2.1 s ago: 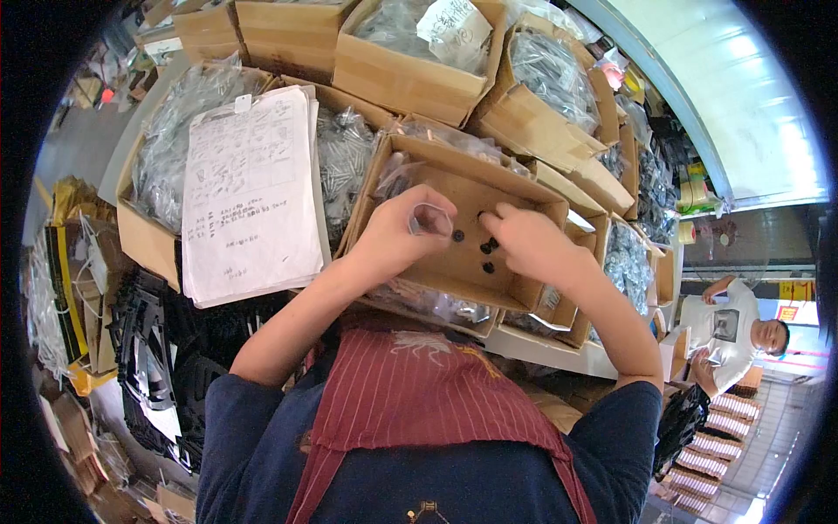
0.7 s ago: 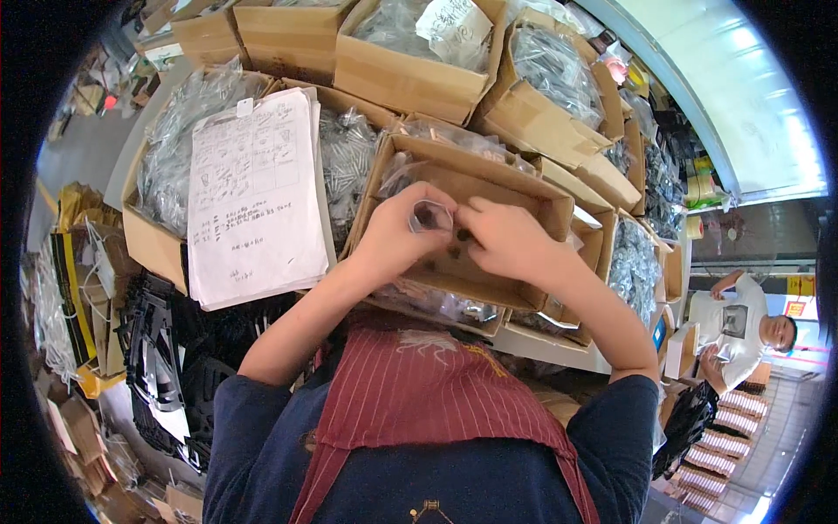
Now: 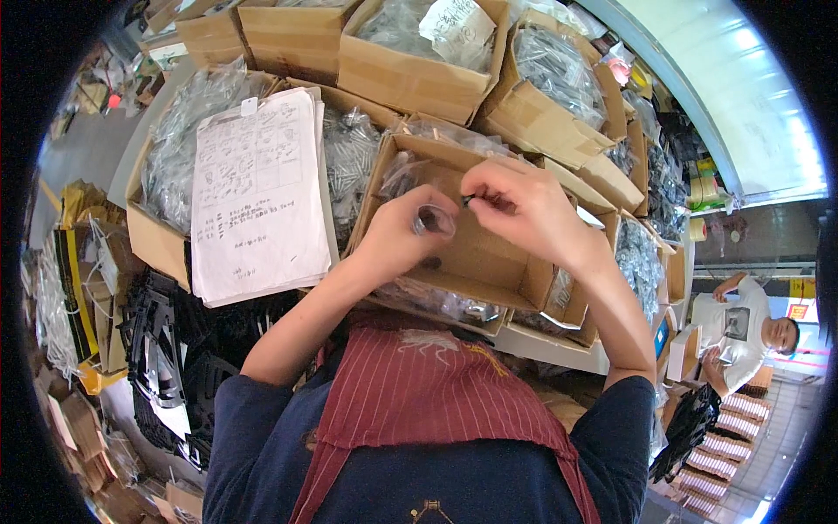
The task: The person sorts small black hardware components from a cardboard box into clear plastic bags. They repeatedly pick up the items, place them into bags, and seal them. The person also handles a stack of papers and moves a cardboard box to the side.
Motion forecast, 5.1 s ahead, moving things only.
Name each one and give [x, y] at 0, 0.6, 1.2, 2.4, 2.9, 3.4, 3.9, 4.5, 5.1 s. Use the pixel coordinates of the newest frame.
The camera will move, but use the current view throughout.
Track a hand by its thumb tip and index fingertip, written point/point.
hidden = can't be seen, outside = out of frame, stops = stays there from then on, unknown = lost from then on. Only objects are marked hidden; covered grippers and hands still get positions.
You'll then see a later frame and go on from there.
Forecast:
clear zip bag for round black parts: [432, 221] [403, 203] [426, 219] [447, 244] [443, 234] [551, 249] [672, 304] [594, 272] hidden
bunch of small round black parts: [469, 200] [400, 204] [427, 218] [455, 249] [449, 244] [548, 249] [666, 302] [586, 274] hidden
left hand: [444, 236]/[449, 213] [434, 214]/[426, 185] [449, 241]/[450, 197] [452, 229]/[453, 223] [438, 206]/[440, 206] [305, 175]/[302, 152] [296, 180]/[297, 159] [296, 185]/[294, 158] [276, 188]/[263, 170]
right hand: [475, 208]/[469, 195] [442, 273]/[432, 267] [464, 223]/[447, 199] [473, 232]/[472, 222] [493, 243]/[500, 238] [582, 251]/[591, 257] [702, 317]/[694, 316] [636, 264]/[626, 268] [547, 245]/[550, 244]

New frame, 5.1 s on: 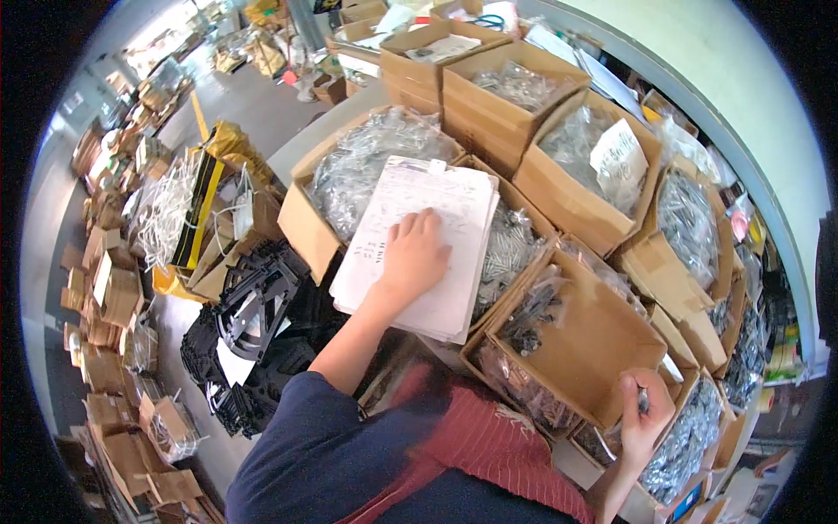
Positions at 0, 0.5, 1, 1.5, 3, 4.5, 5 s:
clear zip bag of long black parts: [538, 304] [538, 304] [538, 304] [531, 312] [609, 329] [622, 338] [619, 328]
left hand: [437, 246]/[433, 226] [399, 258]/[402, 250] [399, 257]/[403, 246] [400, 257]/[406, 245] [584, 350]/[584, 331] [571, 344]/[576, 331] [578, 364]/[584, 342]
right hand: [631, 380]/[633, 380] [617, 370]/[620, 371] [575, 348]/[575, 334] [556, 298]/[546, 280] [599, 359]/[602, 332] [618, 353]/[625, 333] [610, 353]/[619, 332]

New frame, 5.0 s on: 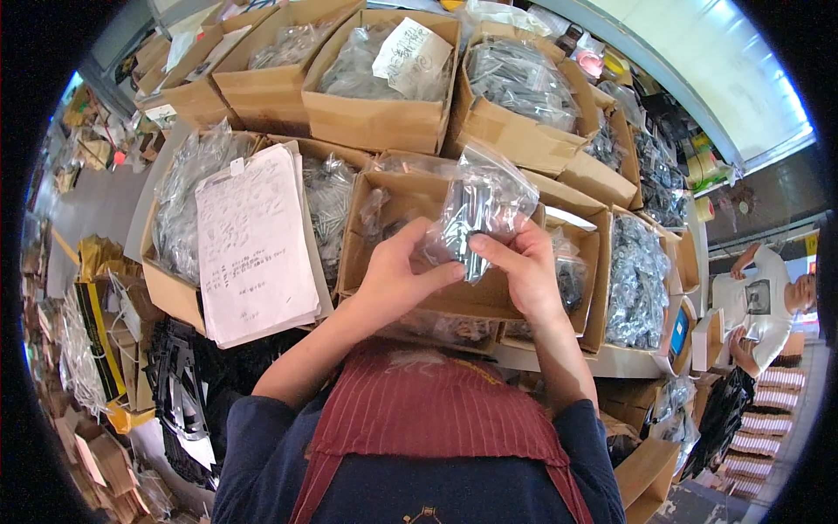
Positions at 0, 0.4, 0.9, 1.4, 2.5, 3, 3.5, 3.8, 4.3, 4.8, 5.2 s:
clear zip bag of long black parts: [477, 214] [476, 223] [679, 244] [654, 272] hidden hidden hidden hidden hidden hidden hidden
small clear bag of curved black clips: hidden hidden [393, 235] [393, 235] [393, 235] [393, 235] [393, 235] [393, 235] [393, 235] [393, 235] [412, 231]
small clear bag for tiny black hardware: [394, 277] [394, 277] [394, 277] [394, 277] [394, 277] [394, 277] [394, 277] [394, 277] [423, 252] [442, 280] [442, 280]
left hand: [453, 271]/[447, 246] [445, 276]/[449, 249] [286, 223]/[284, 205] [235, 264]/[229, 250] [244, 266]/[226, 253] [252, 263]/[249, 230] [263, 253]/[256, 228] [266, 253]/[256, 231] [268, 250]/[261, 227] [305, 237]/[306, 219] [314, 256]/[317, 235]
right hand: [477, 243]/[477, 217] [468, 260]/[467, 232] [669, 275]/[669, 265] [658, 297]/[661, 292] [565, 238]/[563, 228] [564, 233]/[562, 224] [435, 230]/[422, 219] [422, 257]/[395, 242] [422, 267]/[424, 248] [438, 253]/[425, 232] [422, 247]/[423, 225]

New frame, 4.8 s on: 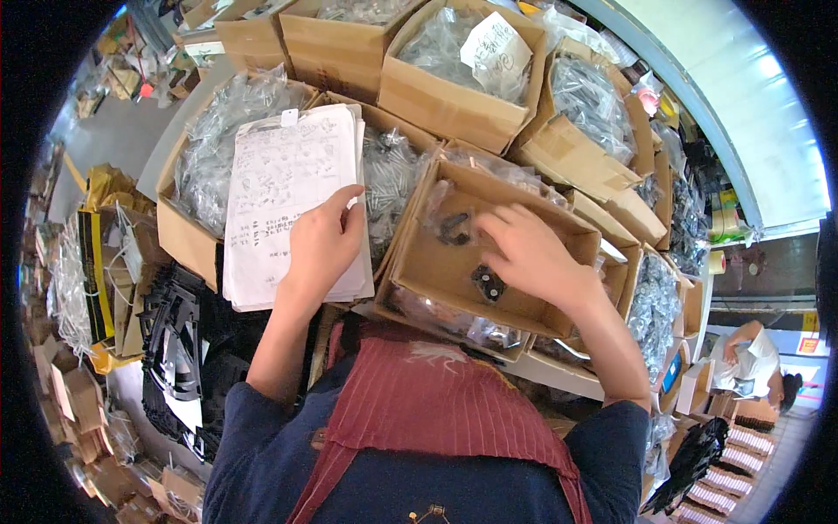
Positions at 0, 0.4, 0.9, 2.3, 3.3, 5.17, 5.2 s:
small clear bag of curved black clips: [456, 229] [469, 227] [483, 263] [484, 264] [479, 256] [555, 285] [563, 290]
left hand: [356, 210]/[359, 190] [368, 233]/[375, 210] [464, 261]/[457, 242] [452, 264]/[447, 225] [445, 260]/[447, 233] [315, 218]/[286, 186] [314, 219]/[285, 186]
right hand: [491, 256]/[483, 232] [474, 245]/[478, 224] [485, 261]/[469, 240] [473, 259]/[481, 225] [495, 264]/[487, 211] [574, 279]/[563, 238] [583, 281]/[573, 241]

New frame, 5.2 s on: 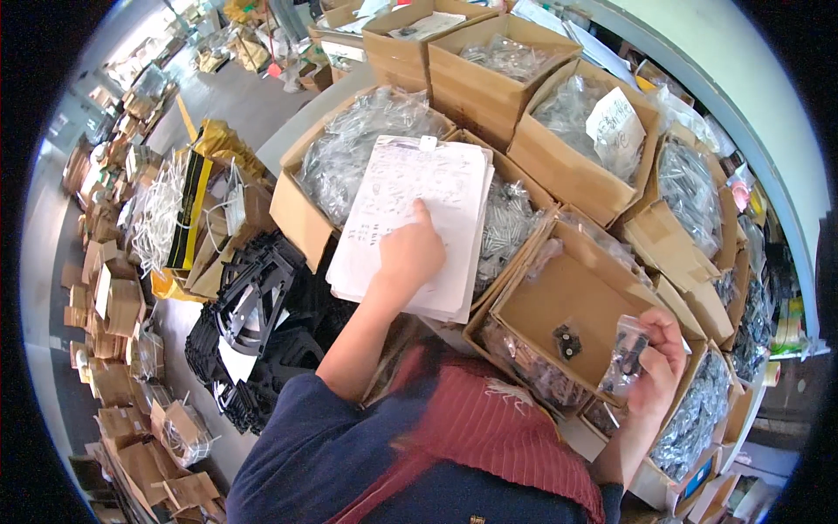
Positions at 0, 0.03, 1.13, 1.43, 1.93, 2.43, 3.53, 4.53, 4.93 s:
small clear bag of curved black clips: [627, 354] [632, 360] [720, 407] [710, 424] hidden hidden hidden hidden hidden
small clear bag for tiny black hardware: [567, 342] [567, 342] [567, 342] [567, 342] [567, 342] [567, 342] [592, 341] [584, 355] [592, 362]
left hand: [432, 239]/[412, 202] [431, 239]/[411, 202] [422, 230]/[409, 198] [420, 235]/[404, 200] [431, 239]/[419, 204] [432, 241]/[432, 205] [573, 334]/[577, 320] [583, 325]/[580, 318] [594, 342]/[582, 331]
right hand: [643, 353]/[643, 315] [650, 357]/[651, 319] [719, 418]/[734, 401] [711, 434]/[725, 414] [674, 360]/[674, 348] [615, 335]/[614, 306] [583, 357]/[595, 328] [590, 371]/[587, 340] [601, 373]/[590, 344]

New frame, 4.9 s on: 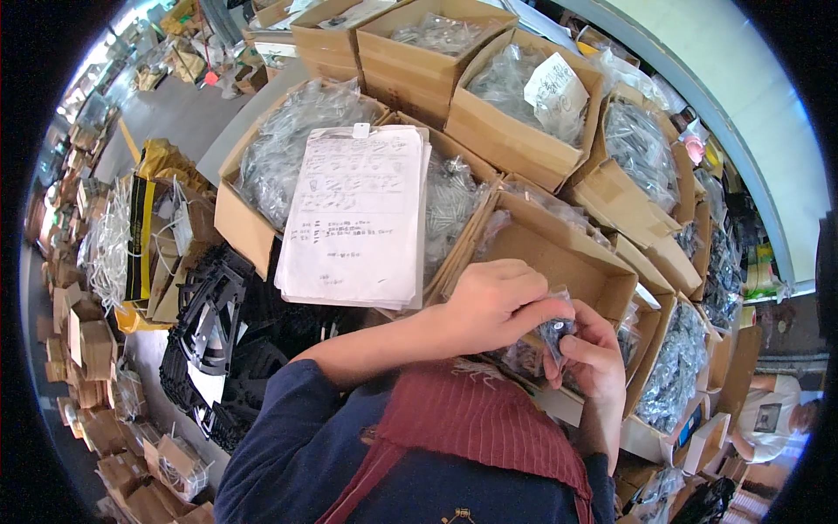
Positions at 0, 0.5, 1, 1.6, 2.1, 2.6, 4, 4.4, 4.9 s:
small clear bag for tiny black hardware: [557, 330] [571, 309] [558, 291] [574, 295] [571, 281] [576, 272] [511, 297] stops
left hand: [554, 310]/[539, 301] [560, 310]/[546, 302] [546, 290]/[558, 253] [552, 294]/[549, 286] [492, 257]/[503, 255] [495, 255]/[507, 251] [528, 319]/[531, 293] [532, 315]/[527, 299] [533, 322]/[528, 296]
right hand: [566, 341]/[551, 312] [583, 325]/[562, 305] [578, 316]/[570, 290] [590, 303]/[592, 285] [594, 277]/[592, 272] [596, 275]/[598, 271] [583, 286]/[578, 268] [591, 287]/[591, 276] [583, 292]/[575, 267]

